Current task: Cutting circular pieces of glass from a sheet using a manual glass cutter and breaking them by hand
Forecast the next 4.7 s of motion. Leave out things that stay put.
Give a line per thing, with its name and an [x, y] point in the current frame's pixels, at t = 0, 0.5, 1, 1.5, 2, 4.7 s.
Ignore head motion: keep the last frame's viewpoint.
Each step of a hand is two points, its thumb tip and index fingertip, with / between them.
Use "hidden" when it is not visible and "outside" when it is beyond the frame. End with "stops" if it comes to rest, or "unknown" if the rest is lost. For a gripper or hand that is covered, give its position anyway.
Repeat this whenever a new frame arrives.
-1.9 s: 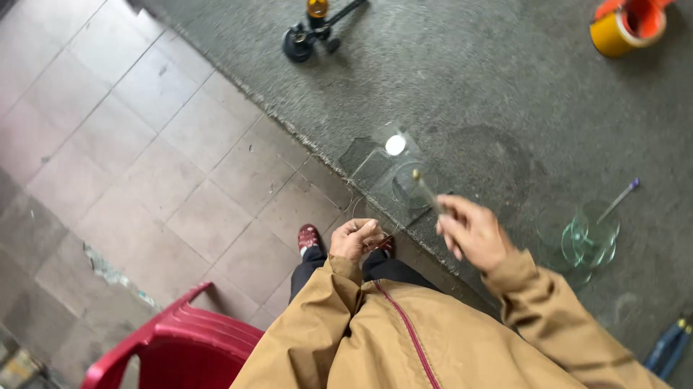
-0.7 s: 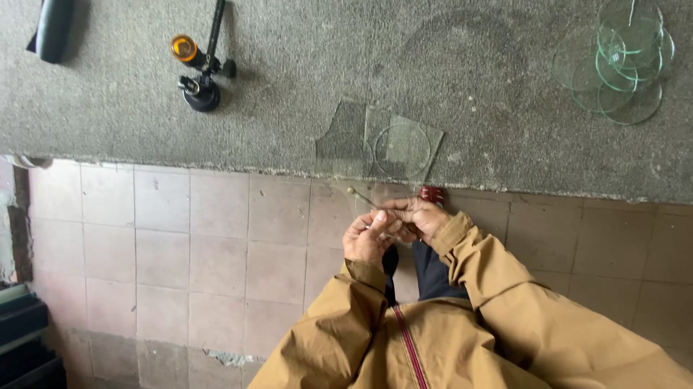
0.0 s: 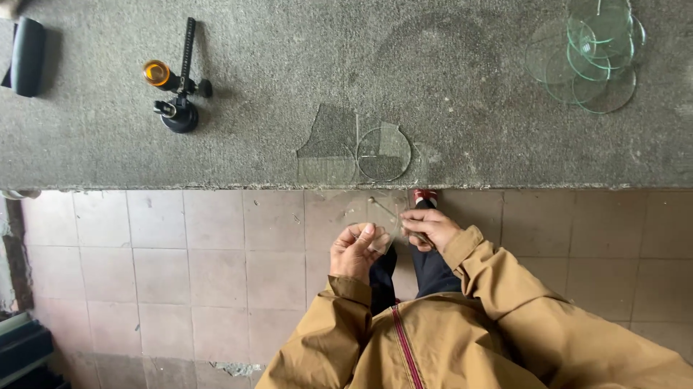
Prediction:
pen-style glass cutter with brass end: [396, 218] [468, 260] [613, 302] outside outside hidden
clear glass disc piece: [374, 218] [402, 223] [499, 245] [588, 242] [610, 227] hidden
left hand: [372, 225]/[371, 228] [403, 247]/[389, 237] [500, 258]/[490, 248] [583, 253]/[576, 248] [613, 241]/[597, 238] [407, 141]/[403, 143]
right hand: [403, 223]/[396, 219] [474, 265]/[468, 269] [584, 304]/[580, 297] [677, 303]/[673, 296] outside unknown

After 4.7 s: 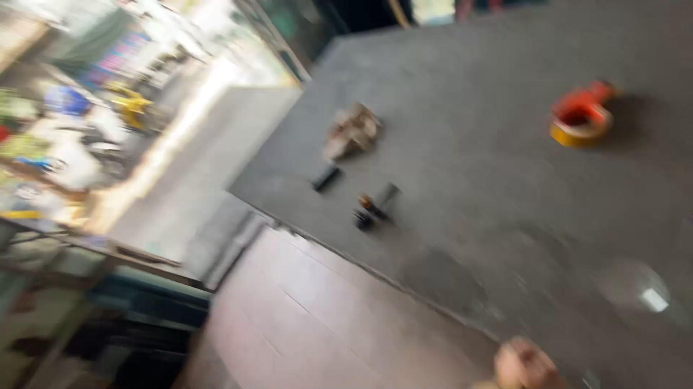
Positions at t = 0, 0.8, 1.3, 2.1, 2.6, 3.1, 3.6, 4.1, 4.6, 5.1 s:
clear glass disc piece: hidden [539, 357] [541, 358] [535, 359] [545, 344] stops
left hand: [445, 267]/[443, 267] [536, 352]/[523, 358] [536, 351]/[523, 358] [535, 358]/[527, 358] [546, 340]/[521, 309] stops

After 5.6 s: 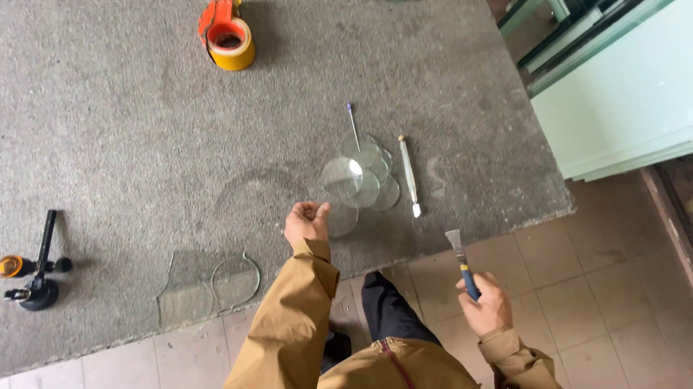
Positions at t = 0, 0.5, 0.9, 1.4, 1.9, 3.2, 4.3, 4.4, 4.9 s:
pen-style glass cutter with brass end: [409, 176] [409, 176] [413, 170] [380, 182] [275, 252] [205, 269] [199, 279] [199, 282] [206, 287]
blue-handled pliers: [466, 272] [455, 169] [449, 169] [449, 169] [449, 169] [449, 169] [449, 169] [449, 169] hidden
clear glass disc piece: [337, 216] [357, 184] [338, 181] [338, 181] [338, 181] [338, 181] [338, 181] [338, 181] hidden
pointed glass sheet with scored circle: [207, 284] [207, 284] [207, 284] [220, 277] [206, 287] [175, 296] [186, 290] [184, 289] [178, 293]
left hand: [329, 206]/[319, 208] [335, 175]/[316, 171] [295, 247]/[280, 254] [191, 306]/[187, 323] [203, 326]/[204, 331] [219, 353]/[202, 367] [219, 302]/[224, 307] stops
right hand: [466, 292]/[459, 286] [456, 185]/[460, 177] [417, 188]/[415, 168] [383, 189]/[377, 184] [267, 236]/[273, 224] [203, 279]/[204, 273] [198, 283]/[201, 283] [199, 286]/[198, 284] [204, 289]/[208, 285]

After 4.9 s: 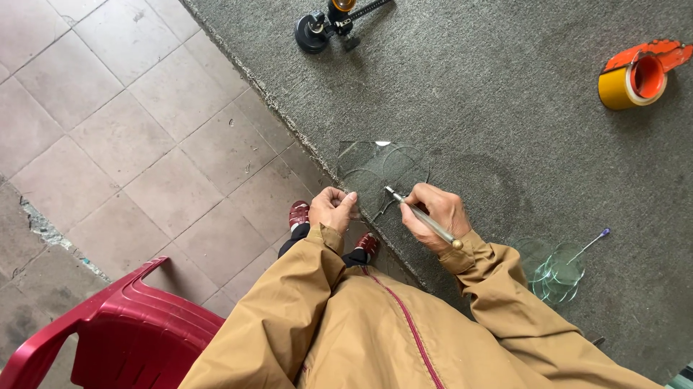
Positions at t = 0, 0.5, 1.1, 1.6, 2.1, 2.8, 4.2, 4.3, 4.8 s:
pen-style glass cutter with brass end: [423, 217] [420, 220] [412, 178] [406, 166] [410, 198] [402, 196] [428, 300] [405, 325] outside
pointed glass sheet with scored circle: [383, 177] [383, 177] [380, 183] [373, 181] [374, 179] [369, 187] [383, 175] stops
clear glass disc piece: hidden hidden hidden hidden hidden hidden [406, 259] [400, 256] [404, 321]
left hand: [358, 194]/[352, 200] [356, 193]/[351, 200] [359, 201]/[353, 206] [358, 200]/[356, 204] [356, 201]/[355, 203] [345, 207]/[343, 211] [389, 255]/[390, 246] [381, 251]/[382, 246] [395, 308]/[395, 303]
right hand: [403, 204]/[409, 206] [401, 206]/[411, 213] [388, 169]/[396, 175] [376, 157]/[385, 163] [387, 187]/[393, 192] [399, 199]/[386, 170] [437, 274]/[430, 279] [414, 313]/[410, 304] outside

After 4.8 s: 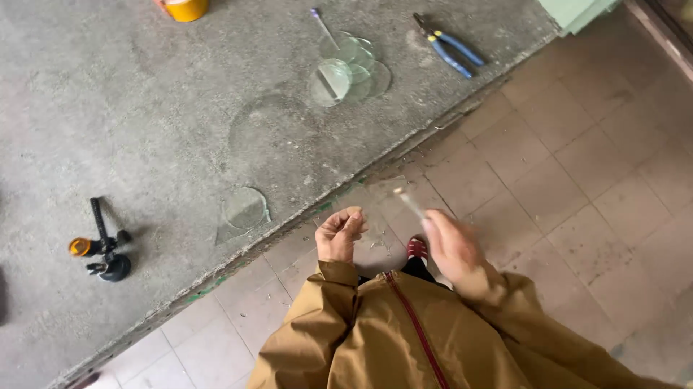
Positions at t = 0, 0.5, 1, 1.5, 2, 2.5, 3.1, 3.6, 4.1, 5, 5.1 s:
pen-style glass cutter with brass end: [424, 221] [457, 217] [471, 201] [463, 190] [457, 189] [470, 178] [411, 84] [383, 61] stops
blue-handled pliers: [446, 45] [446, 45] [446, 45] [446, 45] [446, 45] [446, 45] [446, 45] [435, 45] [453, 90] [391, 193] [395, 187]
clear glass disc piece: [370, 205] [392, 210] [419, 208] [410, 199] [419, 199] [411, 186] [329, 178] [333, 170] [337, 166] [348, 162] [349, 161]
left hand: [356, 214]/[355, 211] [388, 210]/[386, 208] [429, 214]/[410, 205] [410, 204]/[407, 206] [418, 202]/[413, 204] [410, 192]/[407, 194] [328, 184]/[327, 180] [322, 170]/[321, 159] [334, 170]/[312, 161] [346, 166]/[319, 155] [346, 166]/[320, 155]
right hand: [429, 224]/[427, 213] [464, 222]/[462, 213] [449, 201]/[455, 209] [472, 191]/[466, 190] [469, 191]/[469, 187] [478, 177]/[471, 180] [415, 94]/[408, 70] [450, 78]/[450, 62] [449, 107]/[450, 120] [406, 212]/[413, 214] [409, 205]/[420, 211]

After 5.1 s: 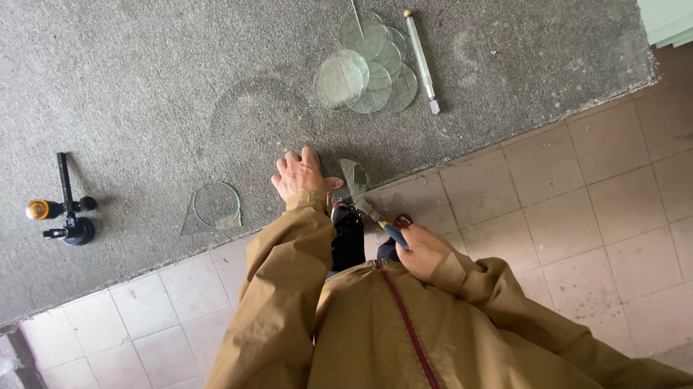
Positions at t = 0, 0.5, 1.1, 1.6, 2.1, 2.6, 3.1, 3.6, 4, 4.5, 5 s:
pen-style glass cutter with brass end: [422, 62] [422, 62] [422, 62] [432, 61] [443, 204] [372, 237] [263, 232] [241, 211] [234, 228] [227, 234] [246, 268]
blue-handled pliers: [387, 227] [470, 184] [471, 55] [477, 61] stops
pointed glass sheet with scored circle: [213, 207] [213, 207] [213, 207] [216, 209] [218, 207] [219, 211] [219, 201] [213, 204] [218, 203] [214, 203] [232, 216]
clear glass disc piece: [344, 182] [342, 174] [341, 82] stops
left hand: [341, 184]/[314, 165] [350, 184]/[324, 164] [327, 71]/[307, 63] [214, 198]/[202, 174] [231, 215]/[206, 181] [217, 206]/[209, 200] [207, 211]/[175, 209] [213, 212]/[180, 211] [217, 209]/[188, 209] [215, 211]/[188, 211] [219, 206]/[192, 203]
right hand: [397, 249]/[407, 255] [465, 212]/[457, 207] [460, 76]/[474, 59] [434, 88]/[437, 87] [427, 211]/[424, 218] [360, 238]/[362, 241] [249, 229]/[249, 224] [227, 206]/[232, 207] [225, 219]/[228, 215] [221, 220]/[225, 225] [244, 251]/[241, 257]

